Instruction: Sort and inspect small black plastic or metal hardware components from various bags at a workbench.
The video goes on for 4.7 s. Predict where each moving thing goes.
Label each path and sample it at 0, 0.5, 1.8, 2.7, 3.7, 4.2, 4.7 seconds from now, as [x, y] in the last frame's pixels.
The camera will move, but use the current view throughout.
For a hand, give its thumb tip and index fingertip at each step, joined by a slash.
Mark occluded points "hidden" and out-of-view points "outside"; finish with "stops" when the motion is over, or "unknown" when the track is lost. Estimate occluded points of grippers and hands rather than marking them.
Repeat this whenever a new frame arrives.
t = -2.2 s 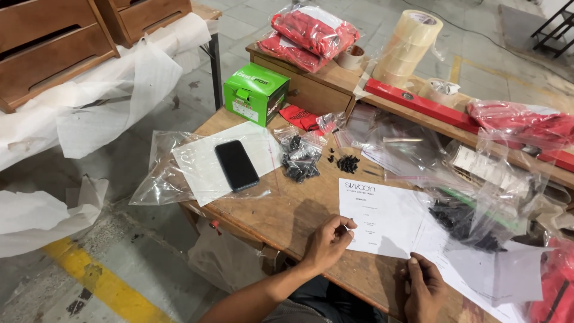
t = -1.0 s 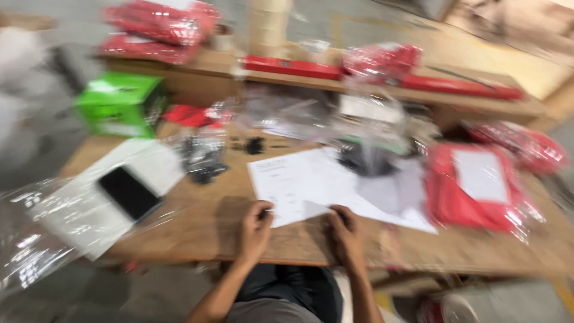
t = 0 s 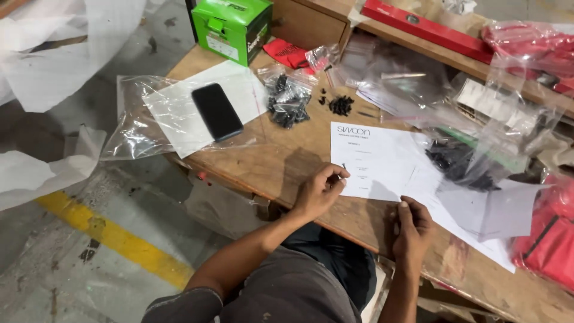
bunch of black screws: hidden hidden [332, 119] [333, 132] [337, 141] [325, 153] [337, 163]
left hand: [344, 182]/[345, 177] [345, 181]/[346, 177] [313, 128]/[316, 121] [319, 121]/[319, 115] [314, 118]/[324, 118] [310, 113]/[332, 121] [337, 140]/[344, 138]
right hand: [403, 204]/[402, 198] [405, 203]/[403, 197] [332, 120]/[335, 105] [332, 119]/[330, 108] [333, 118]/[330, 111] [339, 104]/[339, 100] [346, 136]/[347, 126]

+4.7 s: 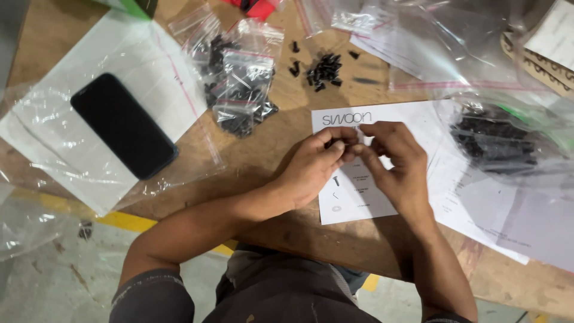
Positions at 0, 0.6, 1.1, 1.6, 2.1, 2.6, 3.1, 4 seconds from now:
bunch of black screws: [343, 144] [369, 145] [390, 147] [386, 151] stops
bunch of black screws: hidden hidden hidden [335, 71] [370, 65] [323, 112] [347, 119] [353, 146]
left hand: [343, 145]/[355, 138] [393, 164]/[409, 155] [383, 159]/[408, 158] [354, 151]/[364, 147] [344, 122]/[350, 112] [304, 92]/[335, 93] [334, 111]/[349, 108] [347, 160]/[369, 131]
right hand: [359, 149]/[360, 130] [455, 150]/[458, 145] [429, 134]/[433, 123] [338, 75]/[329, 57] [364, 75]/[363, 67] [337, 72]/[332, 60] [353, 120]/[344, 108] [434, 140]/[436, 130]

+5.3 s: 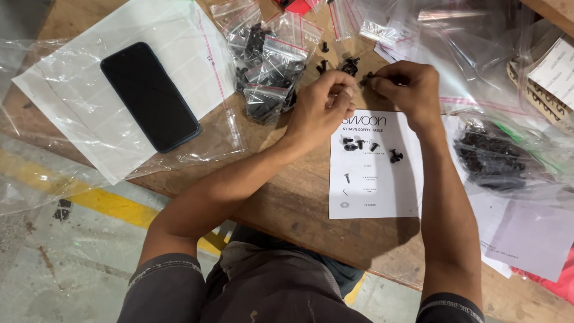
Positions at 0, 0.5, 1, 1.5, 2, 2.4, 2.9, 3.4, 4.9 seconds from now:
bunch of black screws: [368, 79] [348, 104] [345, 105] [353, 118] [423, 154] [413, 178] [417, 181] [424, 182] [424, 182]
left hand: [351, 92]/[353, 85] [340, 77]/[368, 86] [335, 71]/[365, 85] [340, 75]/[370, 84] [373, 104]/[398, 100] [376, 92]/[397, 88] [370, 90]/[391, 83] [368, 91]/[390, 82] [360, 87]/[381, 77]
right hand: [377, 83]/[377, 75] [387, 80]/[387, 68] [374, 97]/[371, 85] [360, 119]/[354, 106] [423, 161]/[424, 149] [422, 181]/[424, 171] [425, 184]/[425, 173] [419, 171]/[424, 151] [463, 155]/[468, 142]

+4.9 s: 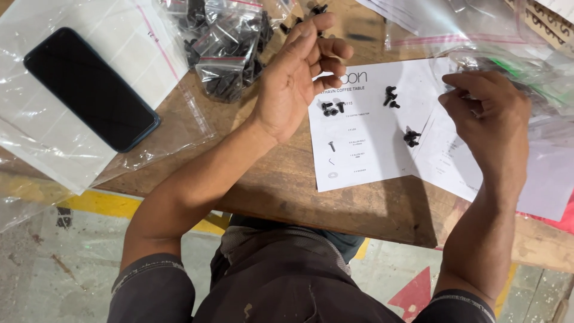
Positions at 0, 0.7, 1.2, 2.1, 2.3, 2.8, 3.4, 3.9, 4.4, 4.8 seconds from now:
bunch of black screws: hidden hidden [291, 27] [325, 19] [289, 51] [249, 20] [244, 16] [307, 64] [340, 181] [372, 184]
left hand: [305, 40]/[332, 21] [359, 243]/[339, 233] [353, 246]/[335, 234] [292, 23]/[307, 37] [285, 23]/[314, 31] outside outside [299, 27]/[328, 29] [339, 167]/[350, 151] [374, 161]/[369, 144]
right hand: [445, 98]/[449, 81] [366, 64]/[364, 28] [297, 47]/[301, 17] [337, 26]/[335, 14] [321, 37]/[315, 26] [322, 22]/[324, 12] [288, 69]/[280, 51] [325, 65]/[317, 43] [347, 196]/[336, 177] [369, 194]/[369, 171]

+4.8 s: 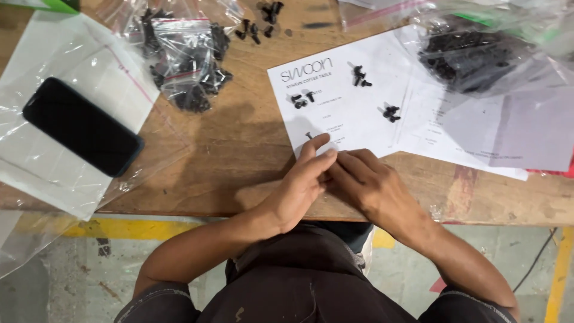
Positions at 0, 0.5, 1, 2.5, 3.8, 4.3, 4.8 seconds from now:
bunch of black screws: [328, 178] [407, 146] [417, 146] [418, 155] stops
left hand: [328, 155]/[334, 140] [380, 152]/[374, 127] [372, 163]/[382, 155] [365, 160]/[376, 157] [352, 153]/[362, 148] [329, 149]/[324, 151] [314, 155]/[308, 157]
right hand: [338, 188]/[332, 166] [406, 154]/[406, 141] [425, 140]/[423, 127] [413, 90]/[410, 84] [447, 143]/[445, 130] [313, 57]/[295, 26] [273, 25]/[257, 16]

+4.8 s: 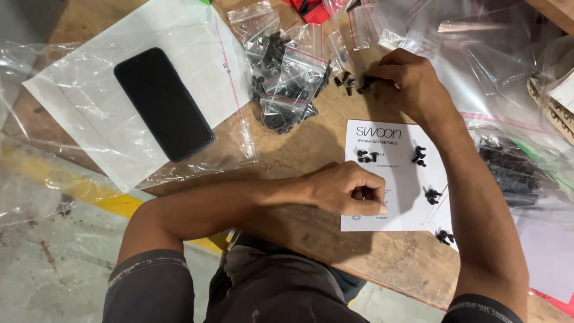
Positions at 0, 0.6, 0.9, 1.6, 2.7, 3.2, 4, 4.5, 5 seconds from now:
bunch of black screws: [367, 83] [407, 91] [403, 102] [432, 99] [392, 84] [451, 183] [370, 200] stops
left hand: [380, 215]/[369, 212] [378, 163]/[383, 167] [362, 130]/[377, 129] [359, 126]/[370, 121] [363, 131]/[375, 129] [364, 128]/[378, 128] stops
right hand: [375, 85]/[366, 73] [402, 94]/[402, 82] [401, 103]/[399, 92] [427, 94]/[428, 89] [388, 82]/[392, 73] [460, 163]/[448, 164] [367, 239]/[363, 198] [375, 216]/[372, 188] [380, 217]/[378, 190]

